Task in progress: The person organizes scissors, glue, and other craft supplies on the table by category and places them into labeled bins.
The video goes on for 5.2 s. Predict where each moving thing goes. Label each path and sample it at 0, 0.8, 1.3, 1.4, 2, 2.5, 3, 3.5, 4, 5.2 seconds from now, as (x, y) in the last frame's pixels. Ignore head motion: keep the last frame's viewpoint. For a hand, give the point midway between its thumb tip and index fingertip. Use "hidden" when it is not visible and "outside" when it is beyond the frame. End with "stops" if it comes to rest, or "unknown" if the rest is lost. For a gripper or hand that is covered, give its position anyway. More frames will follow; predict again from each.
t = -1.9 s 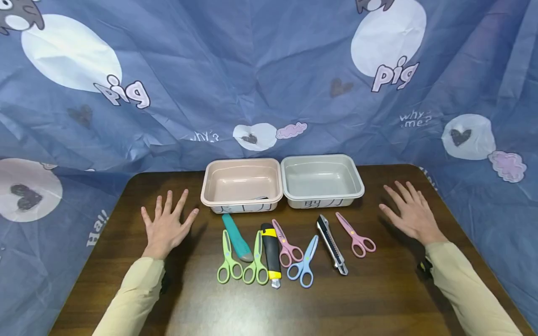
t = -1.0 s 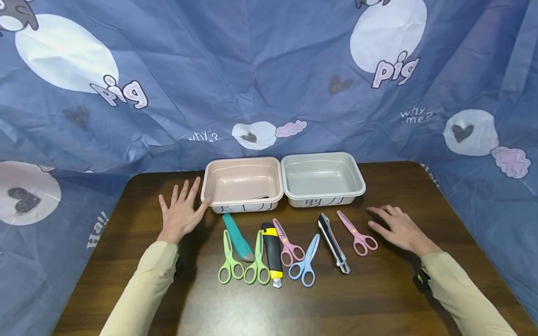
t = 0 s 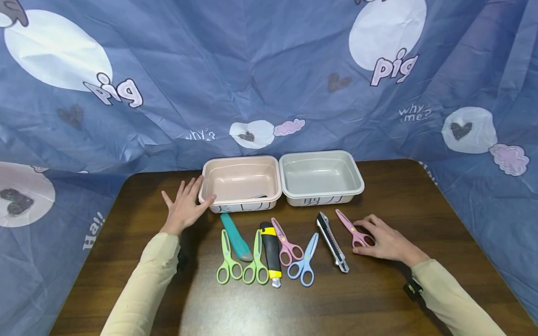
pink scissors: (356, 233) (353, 228) (356, 222) (356, 221) (350, 219) (344, 214) (338, 205) (331, 197) (329, 190) (317, 182)
right hand: (346, 234) (353, 231) (357, 226) (358, 225) (353, 221) (347, 217) (340, 209) (335, 200) (331, 191) (316, 180)

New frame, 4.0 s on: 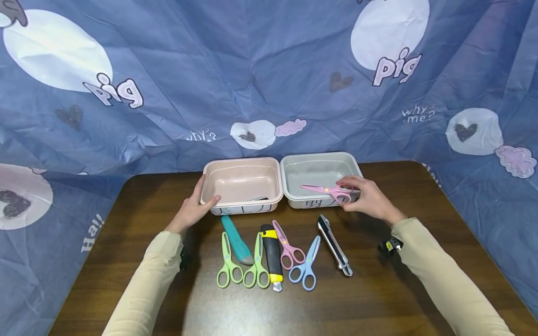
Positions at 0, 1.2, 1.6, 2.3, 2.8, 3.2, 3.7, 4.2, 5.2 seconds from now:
pink scissors: (331, 191) (319, 183) (313, 191) stops
right hand: (333, 193) (318, 181) (317, 181) (321, 185) (325, 193) (327, 202) (327, 213) (328, 224) (320, 234)

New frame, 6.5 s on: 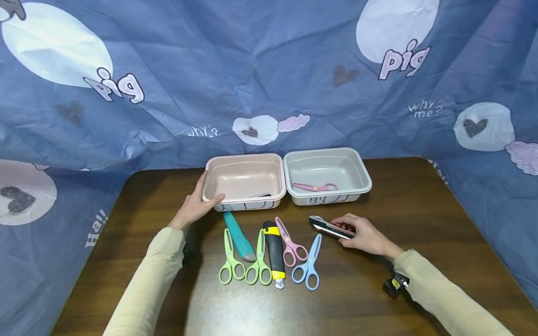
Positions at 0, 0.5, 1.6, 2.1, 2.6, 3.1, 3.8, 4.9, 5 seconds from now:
black and silver utility knife: (333, 229) (329, 226) (307, 217) (295, 213) (286, 205) (277, 194) (265, 186) (246, 192) (247, 192)
right hand: (330, 229) (325, 226) (305, 217) (294, 213) (285, 205) (277, 195) (266, 187) (247, 189) (246, 189)

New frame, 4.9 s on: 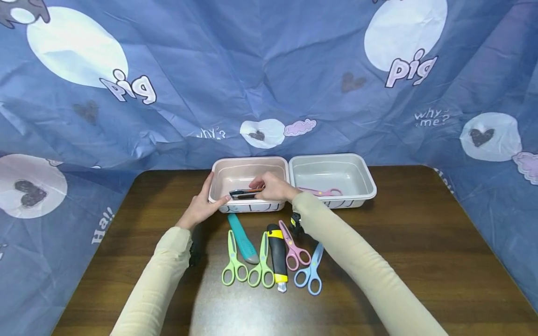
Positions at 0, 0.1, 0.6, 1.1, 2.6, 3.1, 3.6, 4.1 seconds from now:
right hand: (252, 191) (251, 191) (253, 184) (266, 194) (301, 234) (307, 242) (310, 249) (313, 251)

